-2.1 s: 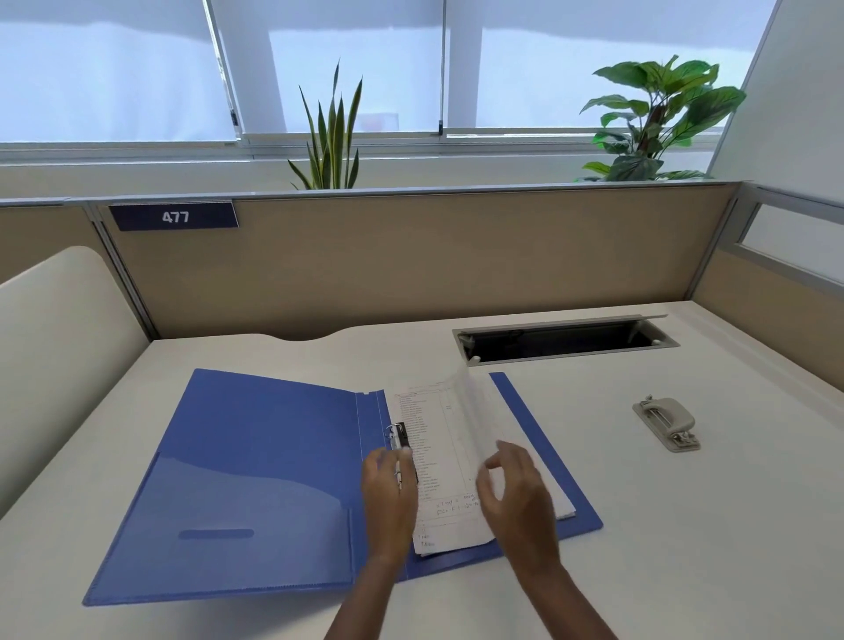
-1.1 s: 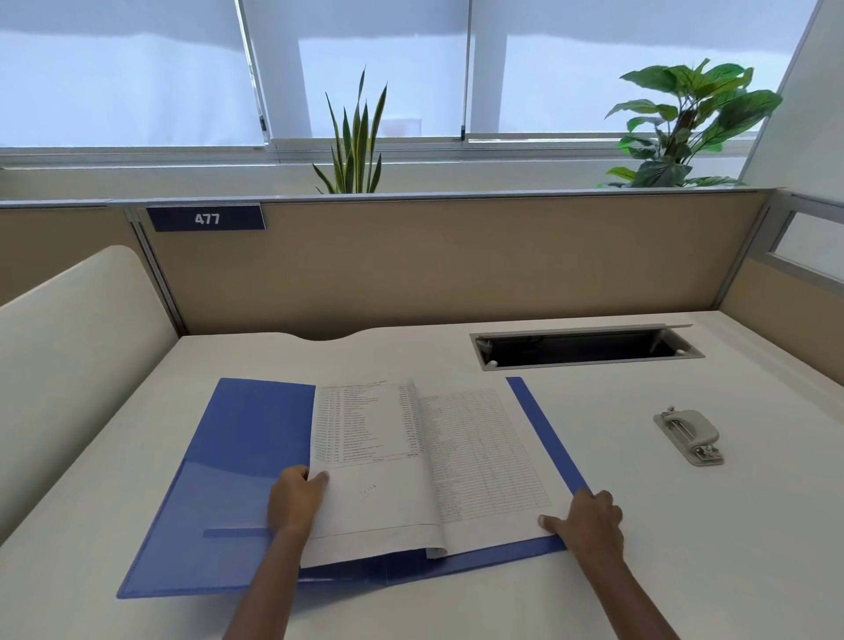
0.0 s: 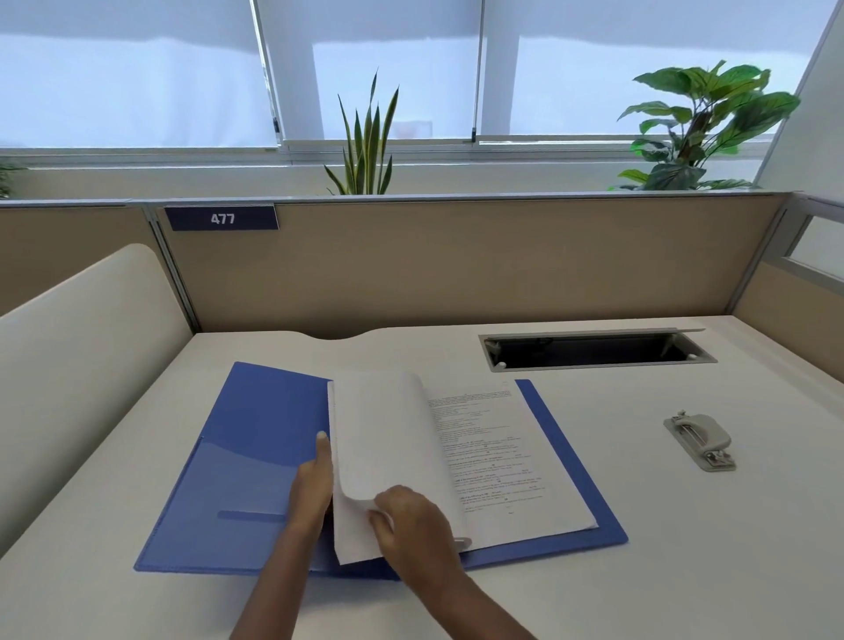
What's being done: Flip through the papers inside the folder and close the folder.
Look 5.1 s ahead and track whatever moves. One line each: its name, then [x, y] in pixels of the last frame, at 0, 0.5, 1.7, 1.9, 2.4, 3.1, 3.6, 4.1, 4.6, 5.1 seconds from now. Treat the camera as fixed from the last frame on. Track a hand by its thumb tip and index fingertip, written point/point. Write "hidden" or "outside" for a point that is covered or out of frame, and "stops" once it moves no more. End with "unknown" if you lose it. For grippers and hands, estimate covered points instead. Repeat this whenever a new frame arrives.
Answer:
left hand: [328, 434]/[344, 475] [335, 460]/[312, 480] [343, 459]/[323, 478] [339, 435]/[348, 466] [342, 456]/[340, 469] [333, 468]/[330, 482] [340, 464]/[339, 477] [362, 455]/[356, 473] [340, 460]/[335, 473] [339, 468]/[335, 478]
right hand: [377, 499]/[380, 503] [469, 487]/[470, 486] [429, 505]/[429, 482] [382, 537]/[383, 522] [436, 529]/[444, 512] [532, 514]/[577, 499] [493, 471]/[494, 453] [360, 547]/[362, 536] [504, 495]/[540, 471] [526, 511]/[576, 496]

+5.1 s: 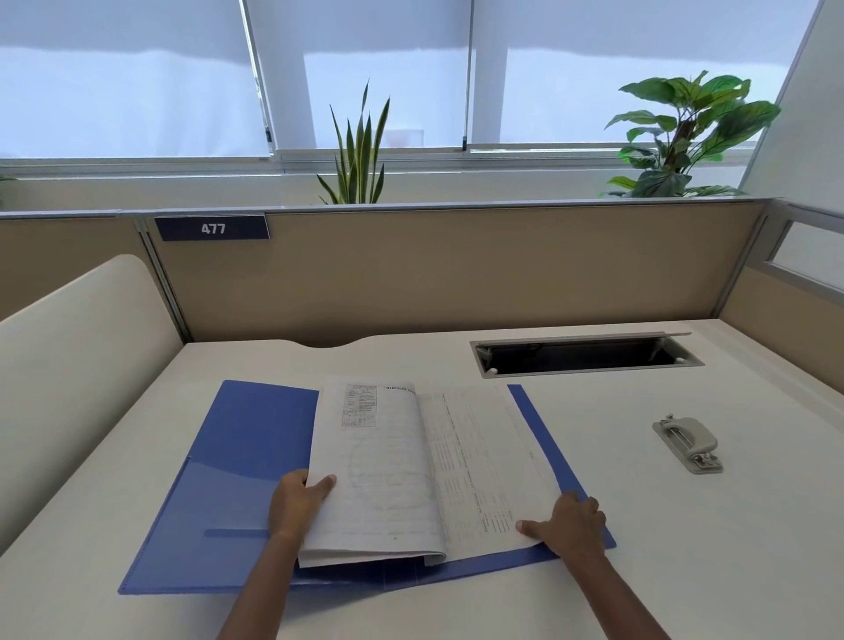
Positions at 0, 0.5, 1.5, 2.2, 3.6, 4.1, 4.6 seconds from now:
blue ring binder folder: [369, 486] [369, 486] [369, 486] [369, 486] [369, 486] [397, 490] [457, 468]
stack of printed papers: [426, 472] [398, 467] [371, 473] [405, 461] [491, 475] stops
left hand: [330, 477]/[326, 488] [335, 474]/[331, 489] [317, 489]/[313, 503] [371, 474]/[369, 490] [248, 523]/[224, 502] [214, 418]/[196, 443] [422, 387]/[439, 400]
right hand: [517, 517]/[567, 501] [445, 481]/[448, 474] [479, 512]/[487, 480] [490, 511]/[499, 483] [565, 524]/[553, 489] [564, 526]/[550, 491] [569, 456]/[551, 473]

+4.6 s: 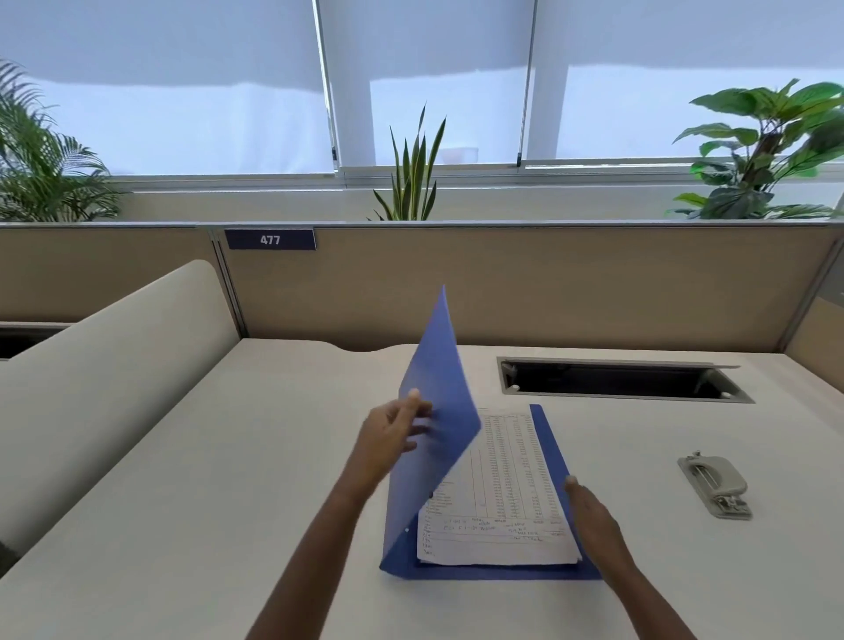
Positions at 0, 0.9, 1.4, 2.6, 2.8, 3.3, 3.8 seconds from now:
blue ring binder folder: [455, 475] [486, 479] [485, 480] [436, 376] [436, 380] [441, 386] [442, 385]
left hand: [416, 392]/[435, 407] [446, 507]/[410, 490] [445, 501]/[435, 504] [386, 385]/[377, 392] [390, 386]/[380, 392] [395, 387]/[386, 395] [396, 383]/[379, 391]
right hand: [566, 477]/[551, 493] [525, 524]/[538, 490] [529, 520]/[544, 489] [486, 407]/[497, 403] [483, 405]/[495, 402] [486, 406]/[497, 409] [489, 400]/[505, 394]

